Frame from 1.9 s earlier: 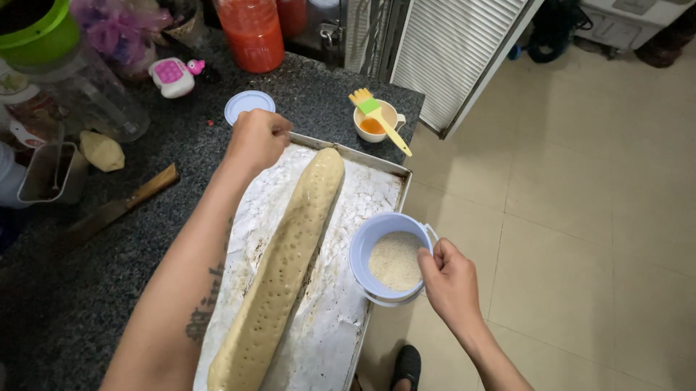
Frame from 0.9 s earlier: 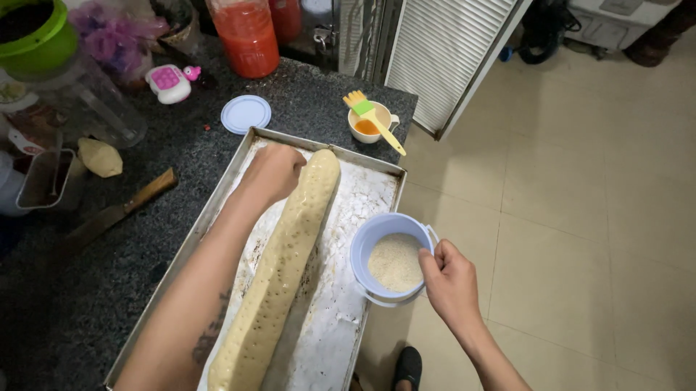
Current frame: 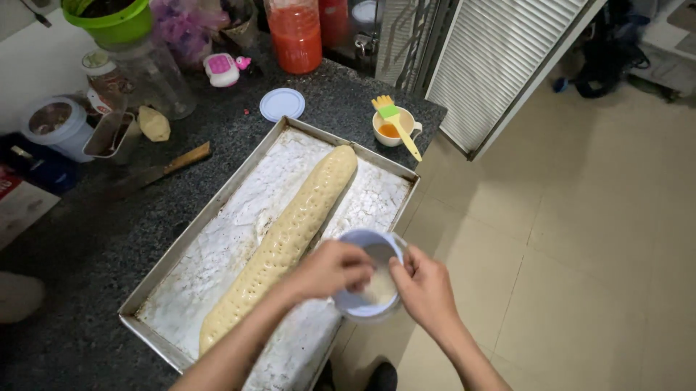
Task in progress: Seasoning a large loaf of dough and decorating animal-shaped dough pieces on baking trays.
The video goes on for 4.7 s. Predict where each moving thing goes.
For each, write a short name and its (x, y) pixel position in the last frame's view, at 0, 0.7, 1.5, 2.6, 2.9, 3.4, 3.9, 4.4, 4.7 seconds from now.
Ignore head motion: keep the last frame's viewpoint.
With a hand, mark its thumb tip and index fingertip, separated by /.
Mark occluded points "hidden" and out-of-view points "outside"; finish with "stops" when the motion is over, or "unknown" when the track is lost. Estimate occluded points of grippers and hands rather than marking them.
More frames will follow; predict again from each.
small light-blue bucket of sesame seeds: (368, 275) (376, 263) (369, 261) (318, 285) (341, 266) (357, 268) (358, 267) (356, 269) (353, 272)
left hand: (365, 274)/(367, 279) (304, 142)/(313, 137) (279, 169)/(287, 163) (322, 298)/(329, 298) (279, 210)/(287, 201) (276, 186)/(283, 175) (257, 191)/(266, 182) (290, 187)/(293, 190) (266, 205)/(278, 196)
right hand: (395, 265)/(399, 278) (408, 261)/(416, 280) (399, 258)/(408, 277) (346, 272)/(358, 289) (370, 260)/(382, 278) (385, 264)/(397, 283) (387, 262)/(399, 283) (385, 265)/(397, 285) (383, 269)/(392, 289)

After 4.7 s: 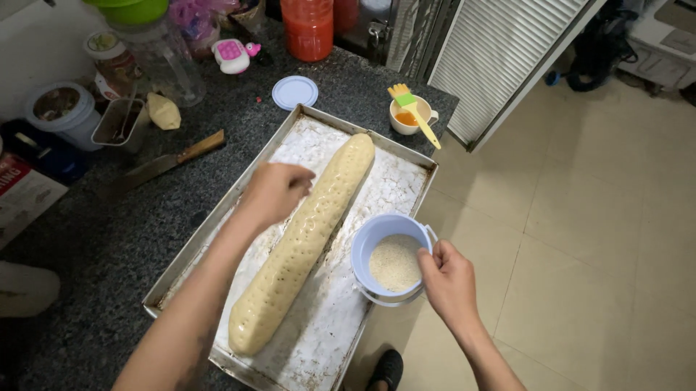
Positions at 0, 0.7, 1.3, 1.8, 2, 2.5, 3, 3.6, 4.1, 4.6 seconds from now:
small light-blue bucket of sesame seeds: (391, 257) (344, 284) (386, 252) (386, 254) (385, 255) (341, 274) (344, 279) (382, 252) (382, 251) (374, 259)
left hand: (304, 193)/(314, 184) (345, 301)/(344, 305) (303, 214)/(306, 202) (287, 195)/(295, 184) (280, 199)/(288, 192) (340, 285)/(342, 288) (344, 292)/(345, 292) (280, 238)/(287, 228) (273, 213)/(282, 200) (254, 236)/(263, 228)
right hand: (422, 254)/(432, 272) (370, 269)/(386, 286) (416, 248)/(430, 265) (415, 250)/(429, 267) (415, 250)/(428, 268) (363, 269)/(380, 282) (365, 270)/(382, 282) (414, 249)/(425, 267) (413, 247)/(425, 265) (404, 255)/(415, 270)

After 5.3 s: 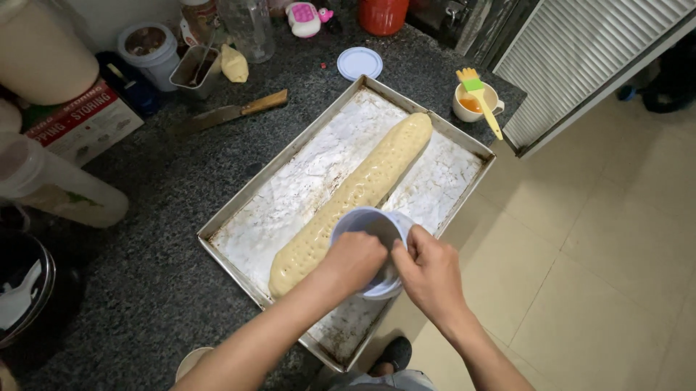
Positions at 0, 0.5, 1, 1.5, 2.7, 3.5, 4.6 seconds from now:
small light-blue bucket of sesame seeds: (371, 249) (390, 238) (410, 235) (406, 238) (358, 254) (354, 247) (389, 240)
left hand: (371, 256)/(369, 262) (337, 216)/(345, 209) (319, 215)/(331, 206) (312, 191)/(321, 183) (335, 254)/(343, 253) (289, 253)/(298, 245) (254, 256)/(265, 249)
right hand: (396, 246)/(413, 263) (420, 233)/(432, 249) (440, 234)/(449, 251) (438, 237)/(447, 253) (384, 248)/(399, 262) (378, 239)/(395, 252) (420, 234)/(434, 251)

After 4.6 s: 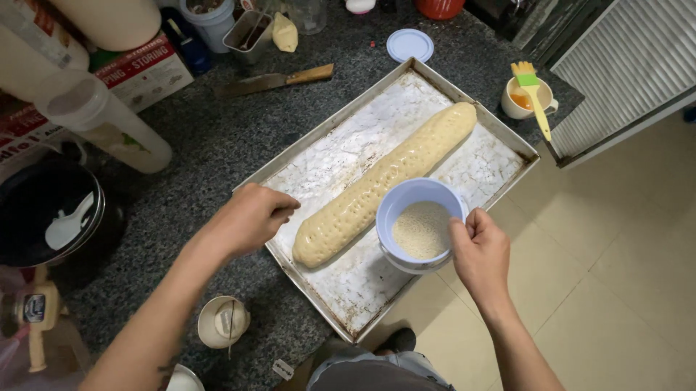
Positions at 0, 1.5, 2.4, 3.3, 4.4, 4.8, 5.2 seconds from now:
small light-blue bucket of sesame seeds: (420, 225) (428, 224) (412, 231) (470, 231) (496, 238) (508, 208) (526, 180)
left hand: (286, 218)/(296, 214) (332, 174)/(329, 186) (403, 237)/(407, 235) (377, 151)/(388, 146) (471, 248)/(461, 249) (498, 179)/(500, 176) (468, 80)/(469, 81)
right hand: (453, 223)/(465, 242) (461, 225)/(472, 245) (443, 229)/(455, 245) (506, 236)/(516, 255) (524, 233)/(537, 253) (544, 206)/(552, 225) (563, 181)/(571, 199)

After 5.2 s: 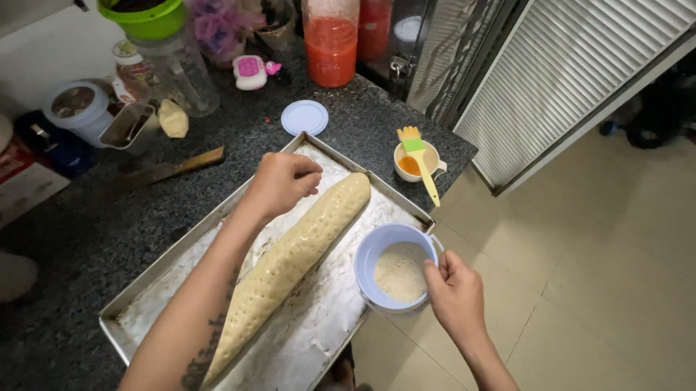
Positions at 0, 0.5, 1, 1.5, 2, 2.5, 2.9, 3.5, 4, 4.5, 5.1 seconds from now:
small light-blue bucket of sesame seeds: (396, 268) (409, 248) (436, 212) (391, 166) (354, 152) (346, 101) (343, 104) (355, 91) (363, 81) stops
metal baking tray with long dough loaf: (271, 286) (271, 286) (271, 286) (271, 286) (271, 286) (271, 286) (271, 286) (271, 286) (291, 254) (300, 267) (307, 307)
left hand: (314, 180)/(318, 178) (318, 159)/(326, 151) (337, 152)/(340, 153) (384, 120)/(392, 105) (384, 132)/(394, 120) (339, 149)/(340, 148) (327, 186)/(325, 189) (198, 360)/(195, 361) (156, 378)/(148, 380) (173, 372)/(171, 377) outside
right hand: (430, 265)/(439, 286) (441, 242)/(451, 259) (471, 206)/(476, 225) (428, 138)/(438, 148) (386, 120)/(403, 122) (370, 94)/(369, 99) (366, 101)/(361, 106) (353, 109)/(362, 128) (368, 258)/(382, 272) (386, 278)/(394, 304) (412, 280)/(406, 291)

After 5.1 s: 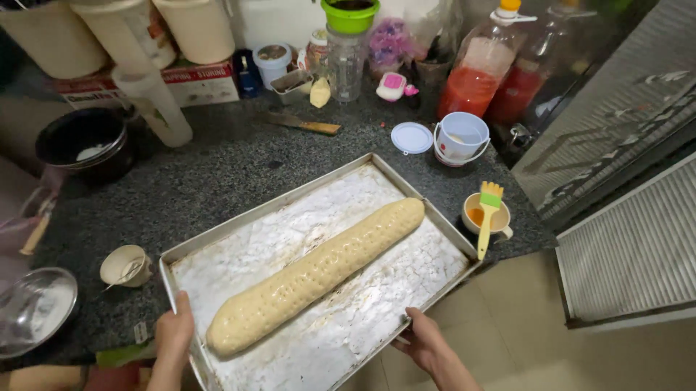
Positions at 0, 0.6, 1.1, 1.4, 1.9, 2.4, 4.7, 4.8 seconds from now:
metal baking tray with long dough loaf: (315, 277) (287, 344) (415, 332) (537, 377) outside outside (570, 211) (587, 215)
left hand: (183, 295)/(188, 322) outside (243, 383)/outside (389, 359)/(372, 379) (517, 329)/(492, 349) (595, 289)/(565, 304) unknown
right hand: (408, 310)/(398, 316) (446, 355)/(425, 355) outside outside outside outside outside outside

